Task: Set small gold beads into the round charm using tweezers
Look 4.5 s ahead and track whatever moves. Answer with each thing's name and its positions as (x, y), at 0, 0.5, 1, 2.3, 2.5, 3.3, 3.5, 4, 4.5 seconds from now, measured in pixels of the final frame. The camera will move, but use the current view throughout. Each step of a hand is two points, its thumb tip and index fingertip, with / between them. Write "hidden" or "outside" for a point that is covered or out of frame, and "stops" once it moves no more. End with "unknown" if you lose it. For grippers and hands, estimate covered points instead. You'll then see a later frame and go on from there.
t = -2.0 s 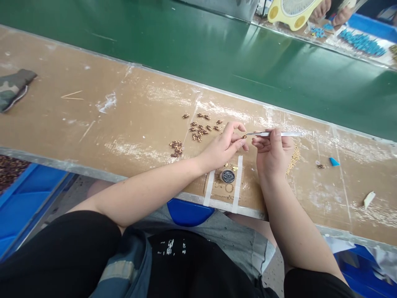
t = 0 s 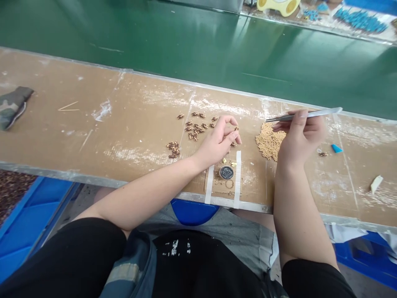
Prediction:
metal tweezers: (304, 115) (279, 119) (272, 121) (270, 133) (275, 130) stops
small bronze charm: (236, 129) (225, 122) hidden (237, 140) (238, 136) stops
left hand: (236, 133)/(235, 129) (223, 125)/(222, 126) (216, 131)/(215, 131) (242, 137)/(236, 147) (238, 133)/(237, 141) (237, 131)/(240, 141) stops
right hand: (305, 104)/(288, 116) (270, 115)/(269, 124) (262, 121)/(264, 130) (260, 132)/(251, 138) (267, 129)/(259, 129) (261, 129)/(256, 131) (259, 129)/(254, 133) (261, 127)/(255, 131) (265, 128)/(256, 132)

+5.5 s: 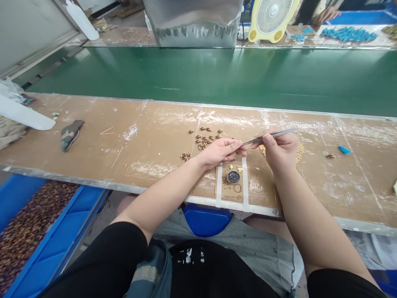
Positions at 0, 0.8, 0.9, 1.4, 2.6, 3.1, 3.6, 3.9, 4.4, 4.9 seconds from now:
metal tweezers: (269, 137) (269, 135) (269, 135) (270, 134) (273, 134) (259, 142) (245, 154) (244, 157) (246, 159) (247, 161)
small bronze charm: (242, 145) (243, 143) (243, 143) (243, 142) (243, 141) hidden hidden hidden hidden (229, 135)
left hand: (243, 142)/(246, 152) (242, 144)/(243, 150) (242, 144)/(243, 149) (243, 143)/(244, 149) (241, 141)/(245, 149) (192, 128)/(192, 132) (182, 155)/(186, 155) (180, 156)/(180, 155) (194, 146)/(197, 144) (226, 136)/(228, 136)
right hand: (262, 135)/(257, 140) (263, 134)/(259, 137) (263, 134)/(259, 136) (265, 132)/(261, 135) (268, 132)/(263, 136) (255, 140)/(252, 143) (234, 156)/(236, 161) (234, 162)/(235, 165) (233, 172)/(235, 168) (234, 171)/(237, 168)

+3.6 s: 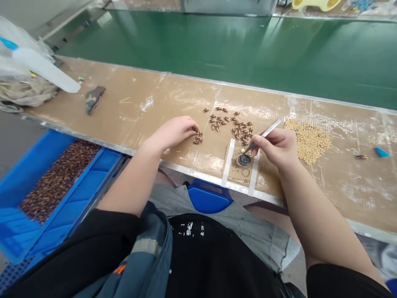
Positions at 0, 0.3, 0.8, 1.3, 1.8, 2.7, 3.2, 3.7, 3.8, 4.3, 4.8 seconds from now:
metal tweezers: (262, 137) (261, 139) (263, 141) (264, 143) (285, 119) (282, 120) (281, 120) (281, 119) (281, 118) (291, 117) (272, 124)
small bronze charm: hidden hidden hidden (247, 116) (251, 131) (250, 130) (251, 127) stops
left hand: (194, 132)/(197, 134) (192, 133)/(192, 132) (208, 124)/(211, 122) (244, 117)/(245, 118) (248, 133)/(253, 130) (250, 133)/(250, 128) (251, 130)/(252, 125) (252, 130)/(251, 126) (251, 130)/(251, 126) stops
right hand: (250, 137)/(250, 144) (249, 142)/(248, 147) (245, 153)/(248, 151) (247, 151)/(250, 151) (282, 112)/(273, 123) (276, 114)/(269, 125) (279, 112)/(271, 123) (279, 112)/(272, 121) (278, 112)/(272, 121) (290, 110)/(279, 120) (255, 125)/(255, 127)

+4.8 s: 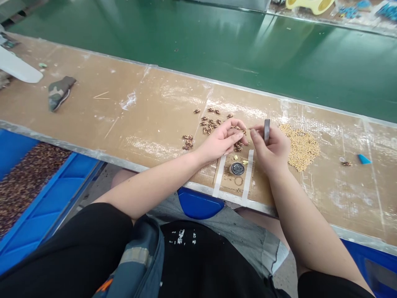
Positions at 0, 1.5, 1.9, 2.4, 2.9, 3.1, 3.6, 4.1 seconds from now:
metal tweezers: (267, 132) (274, 149) (275, 151) (275, 151) (278, 148) (278, 135) (272, 139) (266, 142)
small bronze charm: (244, 132) (251, 138) (252, 141) (252, 140) (251, 137) (249, 137) (251, 141) (246, 136)
left hand: (243, 134)/(243, 131) (254, 140)/(250, 136) (256, 142)/(250, 139) (256, 142)/(249, 138) (253, 138)/(249, 139) (247, 139)/(249, 139) (245, 144)/(251, 141) (242, 138)/(243, 136)
right hand: (250, 132)/(249, 134) (251, 140)/(254, 139) (252, 143)/(256, 141) (251, 141)/(254, 140) (255, 140)/(257, 138) (258, 134)/(253, 136) (249, 143)/(247, 139) (248, 137)/(247, 137)

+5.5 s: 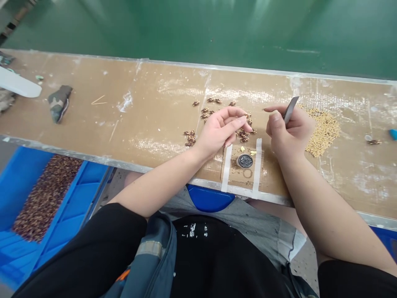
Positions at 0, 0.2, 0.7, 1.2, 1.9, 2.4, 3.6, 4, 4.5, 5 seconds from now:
metal tweezers: (289, 112) (284, 110) (273, 113) (295, 101) (290, 107) (289, 110) (308, 101) (305, 108) (297, 111) (288, 109)
small bronze charm: (249, 117) (244, 113) hidden hidden (263, 108) (264, 111) hidden hidden hidden hidden
left hand: (246, 117)/(245, 119) (243, 113)/(245, 108) (241, 111)/(240, 112) (288, 93)/(265, 91) (270, 109)/(256, 108) (272, 113)/(257, 111) (265, 93)/(247, 93) (266, 99)/(247, 91) (264, 93)/(250, 92) (265, 94)/(255, 93)
right hand: (272, 113)/(261, 112) (266, 111)/(258, 112) (261, 108)/(257, 119) (293, 98)/(266, 113) (275, 107)/(261, 115) (268, 113)/(256, 118) (299, 95)/(282, 105) (292, 94)/(277, 111) (280, 102)/(275, 111) (274, 107)/(267, 114)

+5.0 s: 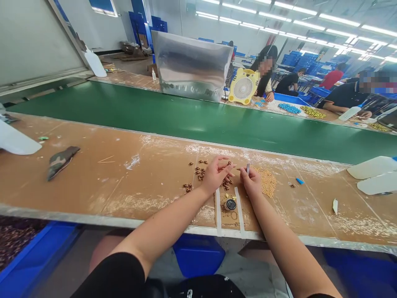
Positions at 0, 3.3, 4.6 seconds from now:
metal tweezers: (248, 169) (269, 199) (268, 203)
left hand: (236, 164)/(230, 161) (198, 189)/(185, 173) (210, 176)/(203, 182)
right hand: (240, 168)/(238, 171) (275, 194)/(261, 195) (264, 195)/(259, 203)

